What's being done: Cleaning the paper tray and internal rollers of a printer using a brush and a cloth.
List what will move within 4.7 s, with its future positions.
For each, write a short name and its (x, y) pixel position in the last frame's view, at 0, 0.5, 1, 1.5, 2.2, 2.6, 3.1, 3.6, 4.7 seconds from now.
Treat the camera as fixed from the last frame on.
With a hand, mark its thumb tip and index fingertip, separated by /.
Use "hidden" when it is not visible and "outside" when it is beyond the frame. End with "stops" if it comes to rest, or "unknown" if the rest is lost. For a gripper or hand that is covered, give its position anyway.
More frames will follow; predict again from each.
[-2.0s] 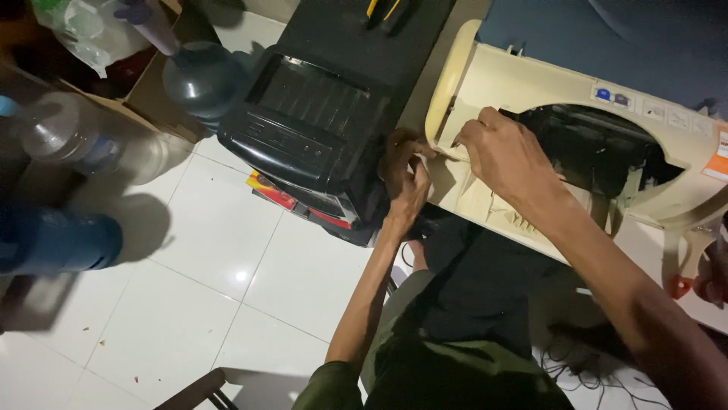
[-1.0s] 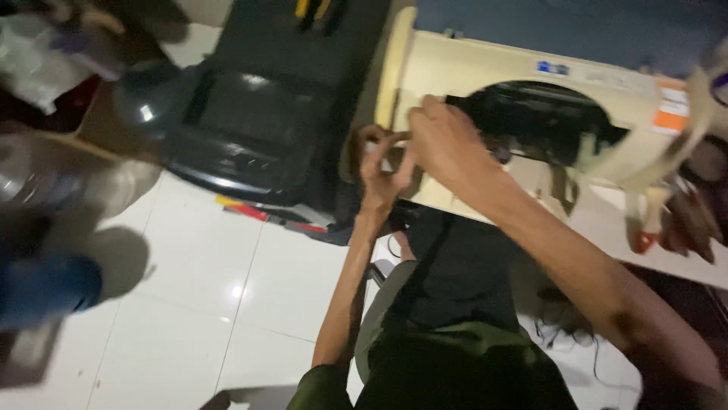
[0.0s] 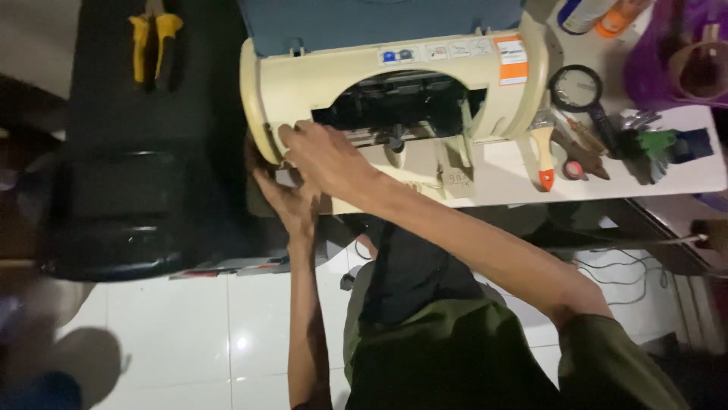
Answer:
left hand: (318, 152)/(254, 137) (313, 164)/(266, 152) (291, 169)/(286, 151) (303, 159)/(295, 154) (305, 153)/(293, 149) (312, 156)/(292, 147) (313, 158)/(287, 150) (304, 148)/(295, 145) (313, 156)/(291, 152)
right hand: (282, 161)/(291, 161) (302, 151)/(302, 143) (307, 154)/(302, 153) (299, 153)/(298, 149) (288, 164)/(301, 151) (293, 204)/(289, 166) (301, 155)/(310, 164) (293, 148)/(312, 160) (295, 155)/(304, 164)

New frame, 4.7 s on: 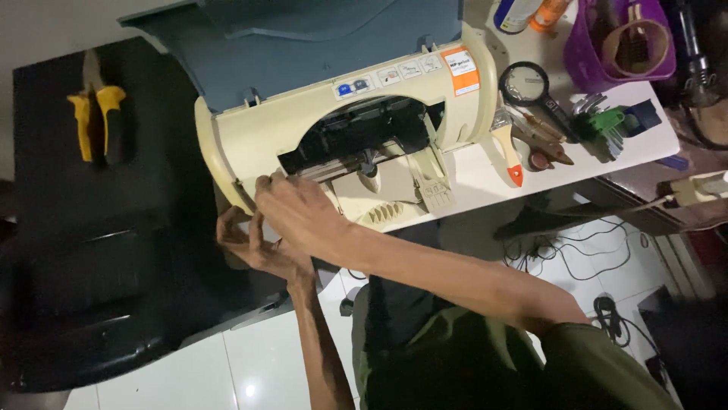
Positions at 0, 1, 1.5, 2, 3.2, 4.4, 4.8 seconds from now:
left hand: (280, 201)/(257, 201) (292, 204)/(267, 201) (275, 201)/(263, 210) (263, 192)/(257, 203) (273, 200)/(250, 199) stops
right hand: (262, 203)/(273, 210) (261, 216)/(276, 216) (257, 211)/(278, 203) (263, 188)/(255, 190) (262, 192)/(275, 206) (246, 225)/(270, 220) (274, 209)/(270, 202)

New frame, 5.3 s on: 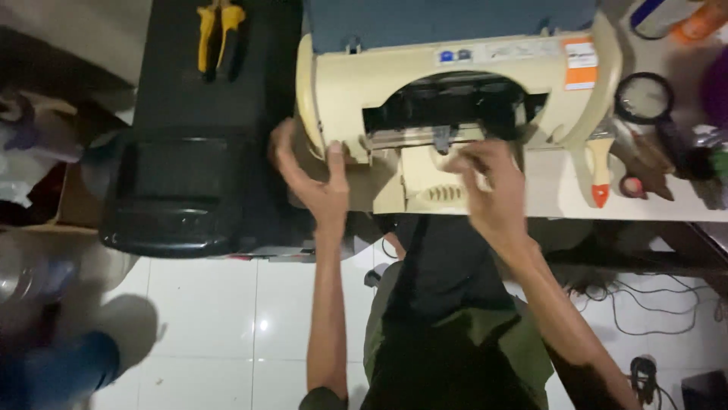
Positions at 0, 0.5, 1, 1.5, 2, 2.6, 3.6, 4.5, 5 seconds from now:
cream printer with blue-gray lid: (446, 102) (441, 101) (441, 103) (433, 85) stops
small metal hex key: hidden hidden hidden hidden (458, 175) (411, 206) (412, 196) stops
left hand: (337, 138)/(296, 122) (337, 40)/(317, 20) (332, 87)/(300, 62) (326, 140)/(293, 117) (372, 212)/(333, 201) (410, 208)/(415, 205) (394, 206)/(396, 186) (396, 201)/(397, 190) (390, 214)/(404, 181)
right hand: (461, 156)/(461, 147) (547, 174)/(544, 171) (561, 124)/(553, 130) (538, 73)/(533, 75) (463, 177)/(458, 171) (415, 206)/(415, 204) (423, 202)/(421, 201) (416, 204)/(416, 201) (421, 202)/(420, 196)

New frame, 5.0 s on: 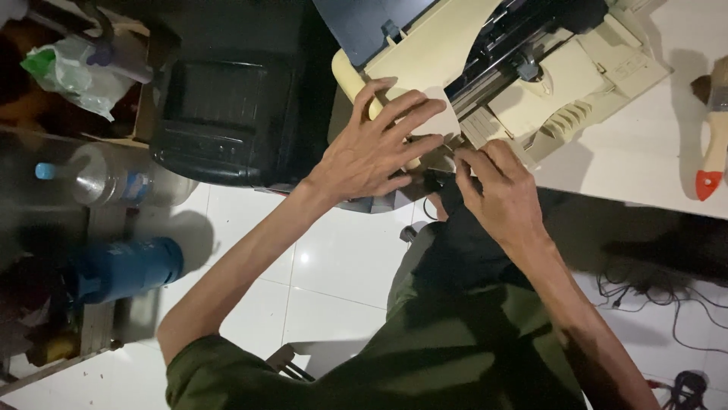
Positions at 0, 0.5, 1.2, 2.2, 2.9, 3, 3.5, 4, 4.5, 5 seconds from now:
left hand: (423, 171)/(443, 135) (419, 168)/(443, 133) (426, 169)/(441, 135) (419, 176)/(437, 138) (427, 166)/(451, 134) (425, 167)/(449, 135) (422, 169)/(446, 135) (416, 167)/(445, 138) (417, 164)/(435, 142) (420, 169)/(430, 143)
right hand: (459, 162)/(459, 154) (451, 169)/(453, 168) (460, 171)/(455, 168) (458, 163)/(456, 162) (455, 164)/(457, 159) (455, 163)/(457, 159) (458, 162)/(457, 157) (446, 162)/(450, 161) (463, 157)/(459, 160) (464, 153)/(461, 151)

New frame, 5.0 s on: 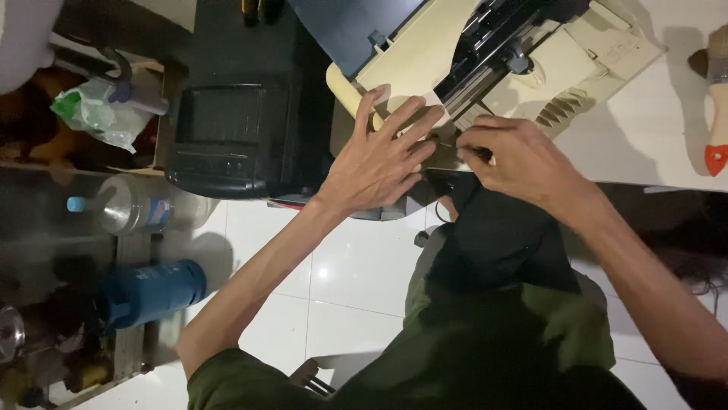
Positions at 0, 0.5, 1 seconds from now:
small metal hex key: (448, 145) (449, 146) (440, 156)
right hand: (461, 150)/(457, 150) (454, 150)/(455, 148) (439, 166)/(447, 162)

